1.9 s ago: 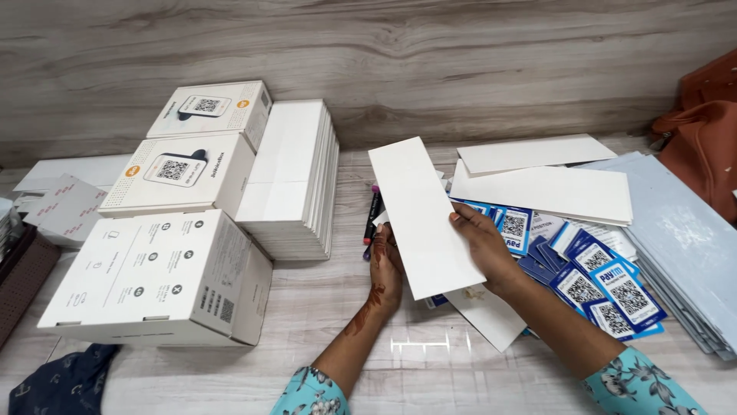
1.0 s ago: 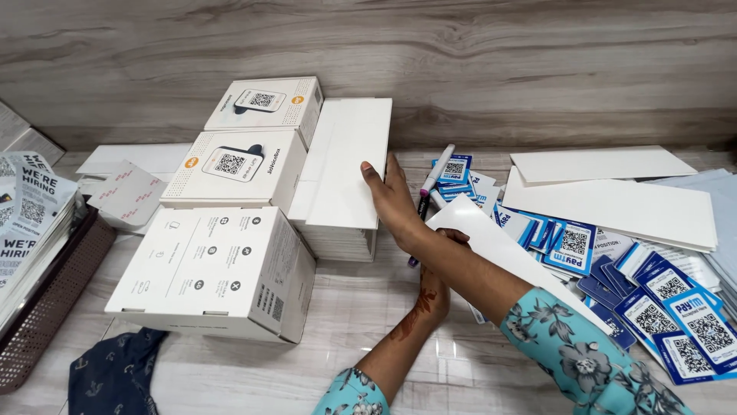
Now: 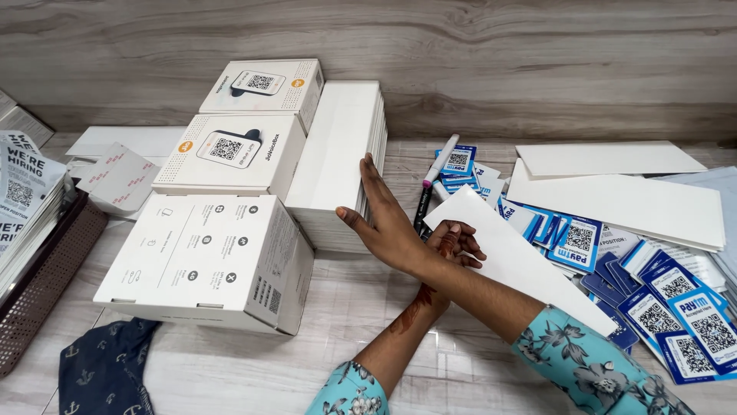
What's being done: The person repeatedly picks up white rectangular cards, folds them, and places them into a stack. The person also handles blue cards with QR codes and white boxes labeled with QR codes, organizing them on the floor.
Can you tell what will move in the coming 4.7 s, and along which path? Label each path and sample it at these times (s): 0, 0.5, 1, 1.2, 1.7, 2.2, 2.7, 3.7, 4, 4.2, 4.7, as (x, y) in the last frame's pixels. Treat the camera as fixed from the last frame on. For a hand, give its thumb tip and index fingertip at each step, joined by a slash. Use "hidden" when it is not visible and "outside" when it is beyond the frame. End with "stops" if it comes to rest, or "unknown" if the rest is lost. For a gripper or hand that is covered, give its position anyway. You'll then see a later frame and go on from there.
white rectangular card: (515, 258) (515, 258) (504, 271) (504, 278) (486, 281) (475, 274) (432, 206) (487, 247) (535, 251) (521, 233) (512, 228)
white rectangular card: (609, 158) (609, 158) (609, 158) (609, 158) (609, 158) (606, 161) (500, 248) (494, 246) (541, 250) (527, 232) (516, 226)
left hand: (456, 225)/(471, 232) (457, 229)/(469, 231) (466, 237)/(469, 239) (471, 248)/(466, 235) (456, 253)/(470, 224) (449, 244)/(461, 216) (490, 260)/(498, 238) (538, 337)/(498, 226) (554, 346)/(513, 232) (549, 331)/(511, 229) (540, 329)/(503, 230)

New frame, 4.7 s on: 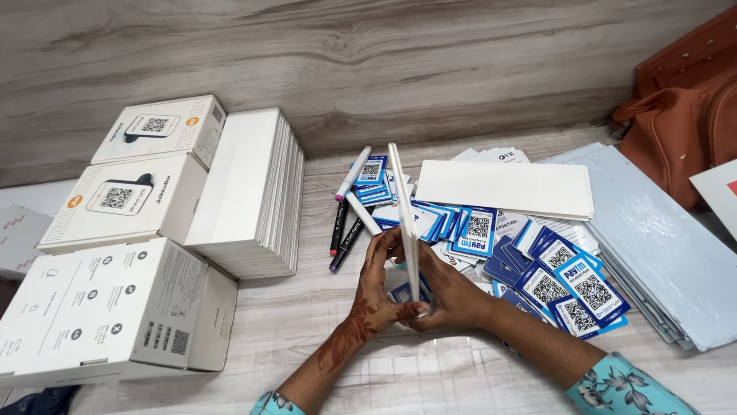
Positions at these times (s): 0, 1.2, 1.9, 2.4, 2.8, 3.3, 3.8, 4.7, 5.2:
white rectangular card: (403, 225) (287, 219) (244, 185) (238, 171) stops
white rectangular card: (408, 222) (282, 221) (237, 185) (233, 172) stops
left hand: (431, 314)/(402, 227) (296, 217)/(328, 202) (384, 240)/(398, 236) (389, 238)/(399, 234) (391, 236)/(399, 231) (393, 237)/(401, 233) (391, 240)/(398, 235) (415, 270)/(418, 249) (415, 270)/(419, 250)
right hand: (407, 325)/(399, 237) (333, 277)/(295, 274) (254, 249)/(236, 234) (235, 244)/(241, 206) (248, 245)/(273, 183) (243, 245)/(267, 184) (249, 248)/(263, 175) (284, 278)/(270, 243) (285, 275)/(269, 242)

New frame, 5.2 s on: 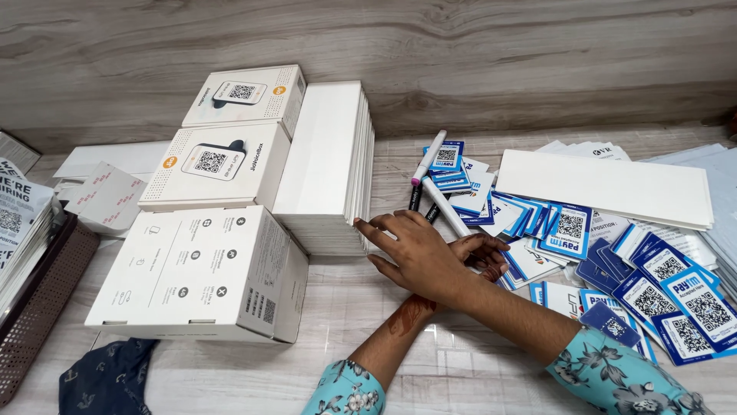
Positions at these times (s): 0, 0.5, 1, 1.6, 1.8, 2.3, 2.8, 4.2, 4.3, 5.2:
white rectangular card bundle: (602, 187) (602, 187) (596, 184) (621, 183) (625, 176) (579, 211) (529, 233) (450, 245) (449, 246) (333, 185)
left hand: (502, 269)/(506, 248) (496, 258)/(505, 251) (493, 255)/(495, 246) (479, 248)/(480, 236) (482, 251)/(482, 238) (560, 318)/(506, 203) (540, 326)/(501, 215) (393, 232)/(452, 203) (387, 228)/(448, 201) (452, 221)/(470, 220)
right hand: (369, 260)/(358, 225) (374, 260)/(364, 219) (585, 218)/(597, 161) (631, 217)/(646, 164) (630, 214)/(645, 160) (522, 318)/(532, 215) (491, 340)/(507, 239) (489, 336)/(471, 320) (489, 330)/(476, 314) (355, 263)/(337, 232)

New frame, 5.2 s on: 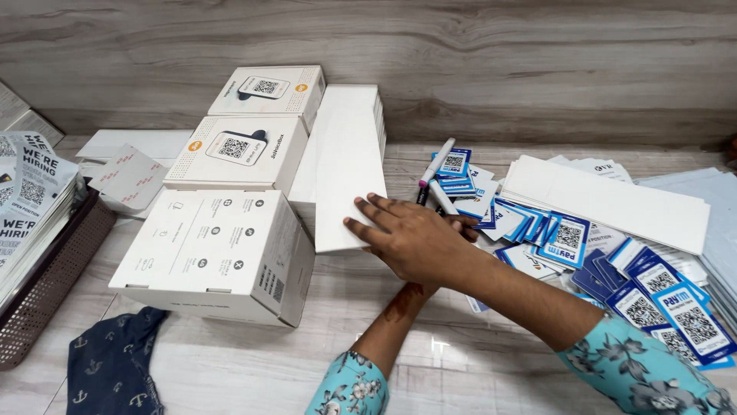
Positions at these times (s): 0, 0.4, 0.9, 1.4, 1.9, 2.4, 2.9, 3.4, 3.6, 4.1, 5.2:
white rectangular card bundle: (349, 173) (340, 148) (338, 145) stops
white rectangular card bundle: (606, 203) (606, 203) (606, 203) (606, 203) (606, 203) (606, 203) (606, 203) (606, 203) (603, 201) (600, 196) (501, 206)
left hand: (458, 220)/(475, 221) (469, 225)/(480, 225) (466, 226)/(477, 223) (472, 231)/(479, 223) (478, 234)/(481, 224) (477, 236)/(479, 225) (475, 231)/(480, 223) (464, 236)/(467, 225) (472, 240)/(473, 230) (480, 247)/(480, 235) (496, 290)/(481, 205)
right hand: (363, 250)/(348, 220) (340, 218)/(336, 189) (337, 215)/(352, 179) (333, 212)/(350, 176) (329, 208)/(347, 173) (336, 210)/(372, 204) (343, 223)/(372, 216) (449, 210)/(455, 182) (566, 216)/(581, 177) (622, 237)/(639, 188) (471, 296)/(493, 214)

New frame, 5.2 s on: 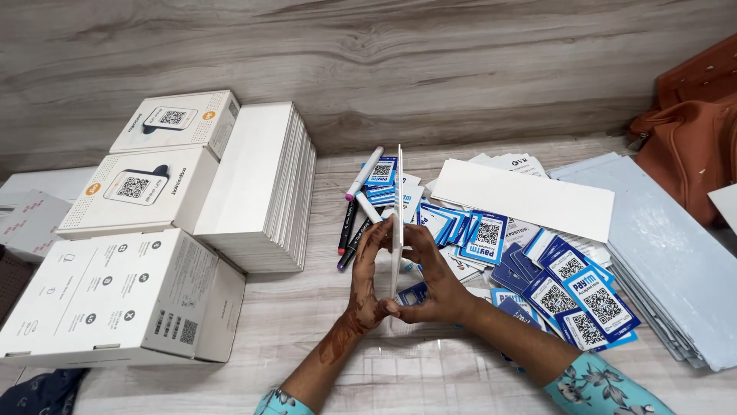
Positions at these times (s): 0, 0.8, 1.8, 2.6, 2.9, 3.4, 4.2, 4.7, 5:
white rectangular card bundle: (398, 219) (371, 226) (320, 234) (246, 169) stops
left hand: (395, 306)/(388, 217) (389, 302)/(371, 224) (290, 237)/(350, 210) (356, 234)/(383, 221) (348, 228)/(382, 222) (340, 229)/(373, 218) (334, 228)/(375, 216) (342, 228)/(375, 216) (337, 225)/(384, 221)
right hand: (387, 309)/(399, 226) (385, 325)/(387, 237) (375, 288)/(354, 272) (258, 243)/(250, 210) (260, 249)/(250, 212) (271, 227)/(288, 164) (266, 239)/(288, 156) (265, 238)/(286, 152) (256, 273)/(277, 187)

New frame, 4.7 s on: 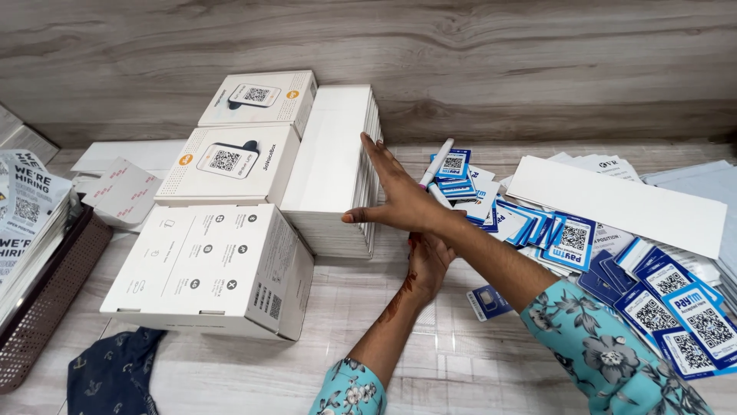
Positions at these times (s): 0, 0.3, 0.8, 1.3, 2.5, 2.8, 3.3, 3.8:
white rectangular card bundle: (616, 205) (616, 205) (616, 205) (616, 205) (613, 165) (502, 230) (490, 230) (441, 212)
left hand: (418, 219)/(449, 208) (413, 215)/(460, 215) (412, 214)/(460, 216) (419, 225)/(440, 210) (511, 289)/(493, 224) (526, 328)/(499, 227) (517, 318)/(493, 233) (445, 259)/(463, 222)
right hand: (346, 222)/(368, 137) (339, 256)/(362, 171) (343, 288)/(363, 201) (392, 259)/(389, 193) (541, 260)/(569, 182) (501, 322)/(524, 218) (495, 322)/(499, 237) (504, 328)/(492, 263)

